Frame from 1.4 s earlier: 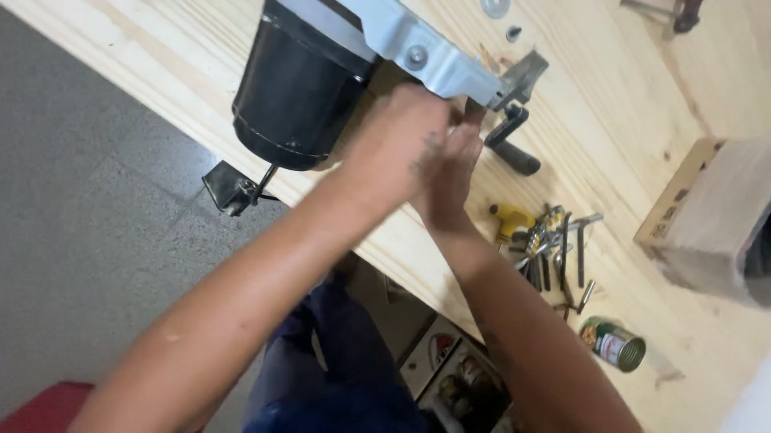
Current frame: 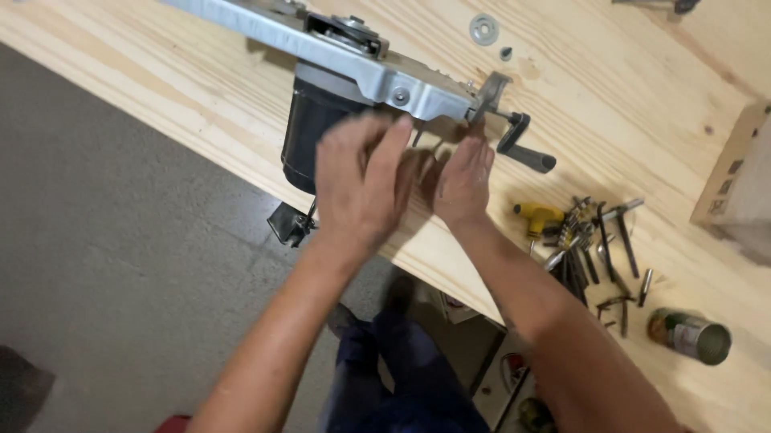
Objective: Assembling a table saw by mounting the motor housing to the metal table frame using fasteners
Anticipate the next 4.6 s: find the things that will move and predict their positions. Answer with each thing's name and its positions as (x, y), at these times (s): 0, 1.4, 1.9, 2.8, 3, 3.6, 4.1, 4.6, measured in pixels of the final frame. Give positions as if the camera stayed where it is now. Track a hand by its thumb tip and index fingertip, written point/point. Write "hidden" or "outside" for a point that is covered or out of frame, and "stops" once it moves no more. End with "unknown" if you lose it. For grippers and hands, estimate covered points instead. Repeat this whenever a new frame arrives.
metal saw frame with black motor and crank: (343, 70) (367, 55) (355, 78) (358, 78) (358, 78) (353, 84) (346, 89) (344, 95)
small L-shaped hex key: (417, 137) (417, 137) (425, 141) (414, 168) (412, 168) (413, 168) (422, 165) hidden
left hand: (400, 147)/(415, 103) (443, 71)/(456, 75) (443, 134)/(440, 140) (424, 148)/(428, 147) (429, 149)/(430, 149) (427, 147)/(429, 150) (421, 147)/(424, 158) (404, 153)/(397, 167)
right hand: (434, 161)/(474, 133) (444, 111)/(459, 74) (433, 134)/(453, 76) (422, 184)/(410, 192) (417, 186)/(406, 191) (428, 182)/(412, 196) (463, 170)/(514, 135) (419, 175)/(478, 96)

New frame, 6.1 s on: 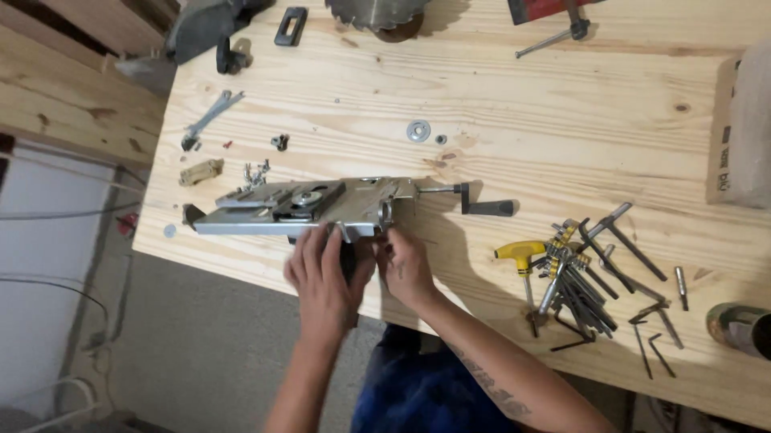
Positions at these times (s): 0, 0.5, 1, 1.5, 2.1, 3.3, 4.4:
small L-shaped hex key: hidden (367, 241) (374, 276) (352, 336) (255, 292) hidden hidden
left hand: (372, 257)/(338, 230) (347, 372)/(329, 347) (283, 415)/(281, 390) (270, 396)/(274, 374) (230, 358)/(236, 346) (179, 223)/(184, 198) (176, 229)/(182, 200)
right hand: (374, 243)/(379, 243) (362, 247)/(366, 249) (363, 290)/(367, 286) (342, 352)/(342, 352) (253, 304)/(250, 287) (224, 223)/(221, 220) (222, 233)/(215, 229)

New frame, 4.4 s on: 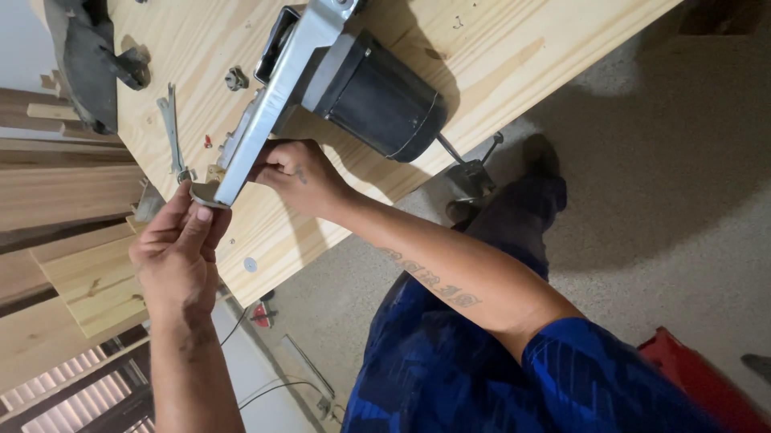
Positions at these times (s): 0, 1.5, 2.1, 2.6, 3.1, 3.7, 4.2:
metal saw frame with black motor and crank: (323, 58) (317, 58) (318, 57) (326, 63) (322, 70) stops
right hand: (249, 172)/(239, 175) (253, 181)/(258, 193) (282, 210)/(289, 234) (224, 198)/(234, 214) (296, 164)/(282, 175) (273, 165)/(266, 162) (281, 161)/(276, 165)

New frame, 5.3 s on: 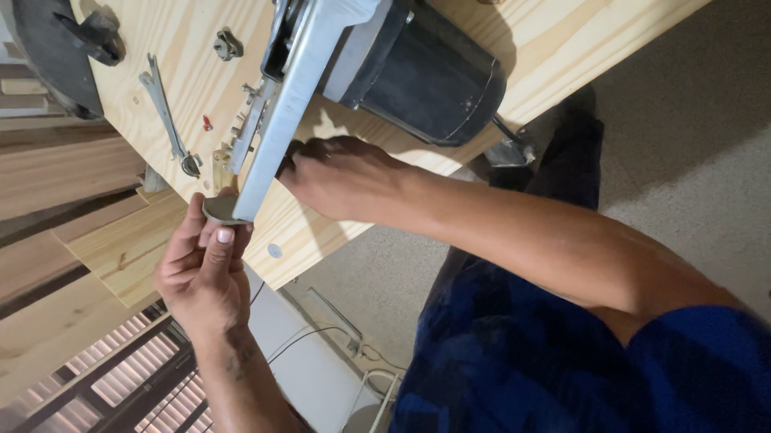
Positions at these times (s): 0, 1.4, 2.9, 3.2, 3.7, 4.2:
metal saw frame with black motor and crank: (335, 42) (335, 46) (341, 41) (348, 40) (293, 68) (249, 119)
left hand: (226, 230)/(196, 199) (229, 233)/(201, 201) (232, 224)/(209, 196) (236, 227)/(215, 202) (251, 229)/(209, 204) (255, 216)/(225, 198)
right hand: (310, 175)/(315, 174) (301, 155)/(273, 143) (326, 208)/(317, 211) (302, 206)/(303, 209) (233, 184)/(279, 222) (220, 186)/(272, 223)

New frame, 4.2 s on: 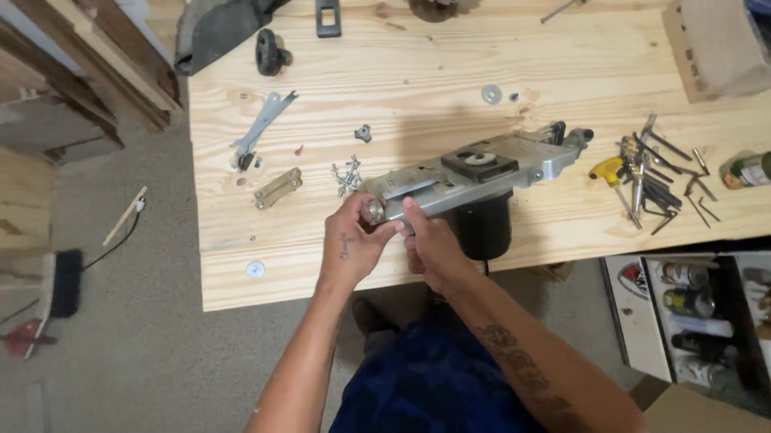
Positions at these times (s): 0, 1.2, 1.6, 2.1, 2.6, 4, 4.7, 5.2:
metal saw frame with black motor and crank: (476, 186) (476, 194) (474, 189) (465, 187) (463, 193) (437, 238) (442, 229) (439, 231)
small L-shaped hex key: hidden (395, 245) (393, 242) (390, 239) (401, 218) (419, 225) hidden hidden
left hand: (402, 225)/(381, 205) (409, 235)/(415, 233) (399, 225)/(402, 228) (394, 226)/(405, 240) (416, 203)/(415, 203) (361, 259)/(373, 219) (376, 244)/(378, 210) (371, 244)/(376, 207)
right hand: (406, 198)/(401, 235) (404, 231)/(420, 249) (415, 220)/(425, 232) (405, 218)/(409, 219) (404, 222)/(402, 220) (420, 232)/(424, 250) (406, 208)/(402, 215) (411, 205)/(405, 211)

